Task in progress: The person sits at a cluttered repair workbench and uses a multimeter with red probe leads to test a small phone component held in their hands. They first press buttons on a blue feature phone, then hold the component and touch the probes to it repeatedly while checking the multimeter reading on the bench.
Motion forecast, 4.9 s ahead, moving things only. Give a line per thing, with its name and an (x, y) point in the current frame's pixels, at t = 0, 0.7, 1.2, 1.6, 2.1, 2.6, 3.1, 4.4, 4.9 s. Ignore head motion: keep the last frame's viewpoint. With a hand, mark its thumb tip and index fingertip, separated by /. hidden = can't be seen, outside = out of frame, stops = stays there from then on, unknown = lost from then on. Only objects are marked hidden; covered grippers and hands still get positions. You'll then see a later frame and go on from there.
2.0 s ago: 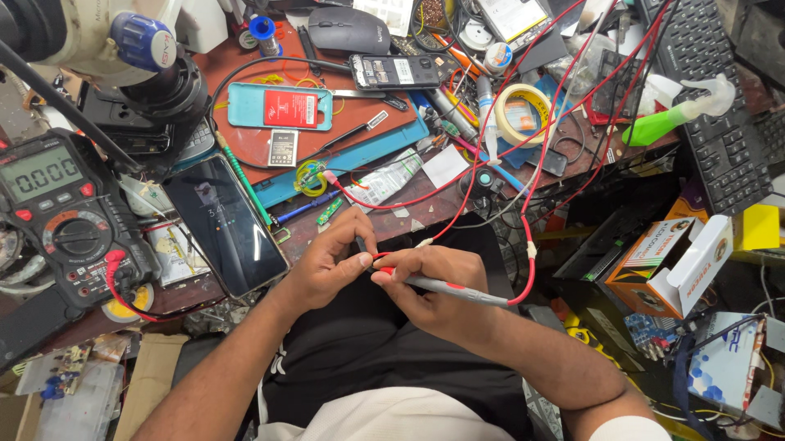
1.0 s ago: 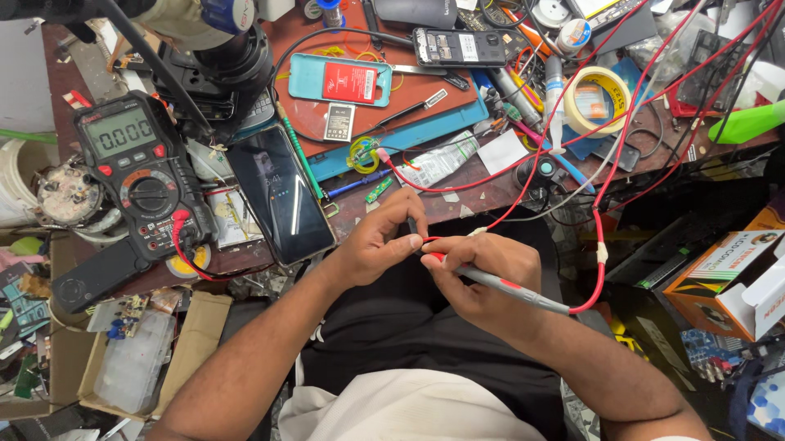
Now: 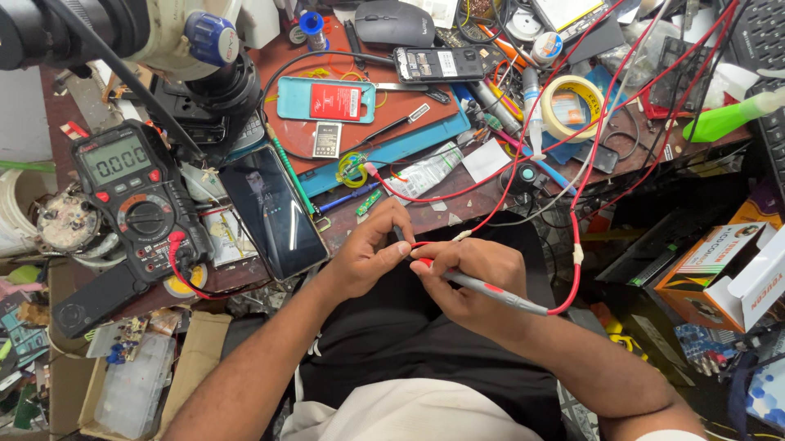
grey and red test probe: (480, 287) (477, 286) (477, 288) (477, 286) (508, 301) (479, 246) (497, 209) (471, 277) (470, 278)
small dark phone battery: (399, 234) (398, 235) (397, 235) (398, 235) (396, 234) (384, 219) (395, 220) (403, 220) (405, 220)
thin red lead wire with taped joint: (462, 235) (461, 236) (461, 235) (461, 235) (460, 227) (442, 198) (450, 186) (427, 230) (426, 231)
left hand: (407, 249)/(408, 243) (407, 249)/(406, 245) (407, 248)/(406, 244) (407, 249)/(406, 243) (402, 243)/(403, 240) (391, 221)/(390, 218) (406, 227)/(407, 219) (411, 225)/(408, 210) (414, 228)/(412, 211)
right hand: (415, 265)/(444, 266) (414, 266)/(442, 267) (414, 267)/(442, 271) (415, 266)/(443, 270) (447, 276)/(448, 253) (429, 233)/(448, 220) (445, 198)/(475, 189) (448, 243)/(463, 276) (445, 245)/(460, 276)

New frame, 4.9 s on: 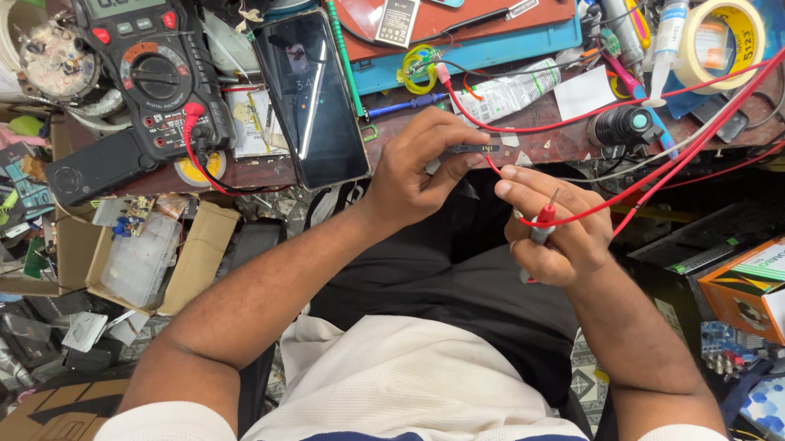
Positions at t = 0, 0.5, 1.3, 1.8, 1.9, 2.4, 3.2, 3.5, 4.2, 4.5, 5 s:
grey and red test probe: (538, 235) (537, 232) (528, 227) (526, 246) (535, 245) (517, 203) (551, 200) (547, 205) (543, 201) (543, 198) (553, 192)
small dark phone battery: (471, 148) (465, 160) hidden hidden hidden hidden (470, 159) (475, 169) (477, 170) (478, 171) hidden
thin red lead wire with taped joint: (495, 168) (489, 174) (484, 184) (483, 188) (484, 181) (479, 178) (497, 163) (495, 171) stops
left hand: (479, 161)/(484, 139) (465, 175)/(488, 156) (468, 148)/(477, 152) (443, 128)/(459, 132) (438, 126)/(457, 129) (457, 152)/(470, 155) (479, 184)/(480, 147) (486, 190)/(482, 152) (490, 178)/(489, 157) (489, 181)/(494, 159) (486, 174)/(487, 161)
right hand: (515, 190)/(528, 231) (521, 191)/(527, 231) (500, 184)/(513, 217) (476, 247)/(502, 228) (490, 241)/(495, 228) (460, 176)/(505, 202) (504, 160)/(533, 189) (507, 161)/(534, 195) (509, 155)/(535, 188) (513, 154)/(533, 183) (498, 162)/(536, 184)

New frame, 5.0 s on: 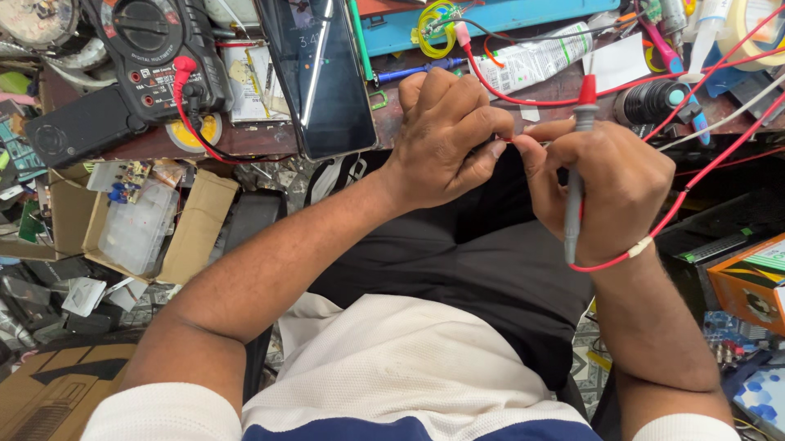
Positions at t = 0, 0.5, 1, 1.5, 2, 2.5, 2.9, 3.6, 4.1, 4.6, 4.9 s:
grey and red test probe: (578, 169) (619, 185) (639, 174) (604, 196) (588, 201) (545, 199) (541, 193) (540, 180) (555, 182) stops
thin red lead wire with taped joint: (510, 140) (560, 152) (554, 154) (640, 124) (636, 125) (599, 126) stops
left hand: (502, 149)/(505, 134) (500, 143)/(499, 135) (498, 147)/(496, 138) (498, 148)/(497, 137) (485, 150)/(487, 133) (463, 148)/(467, 128) (462, 143)/(466, 128) (466, 143)/(469, 127) (474, 139)/(474, 122) stops
right hand: (519, 134)/(559, 160) (575, 144)/(588, 124) (563, 159)/(583, 130) (523, 161)/(540, 155) (506, 168)/(528, 160) (479, 176)/(500, 163) (480, 174)/(498, 158) (481, 162)/(497, 151) (487, 160)/(505, 147) stops

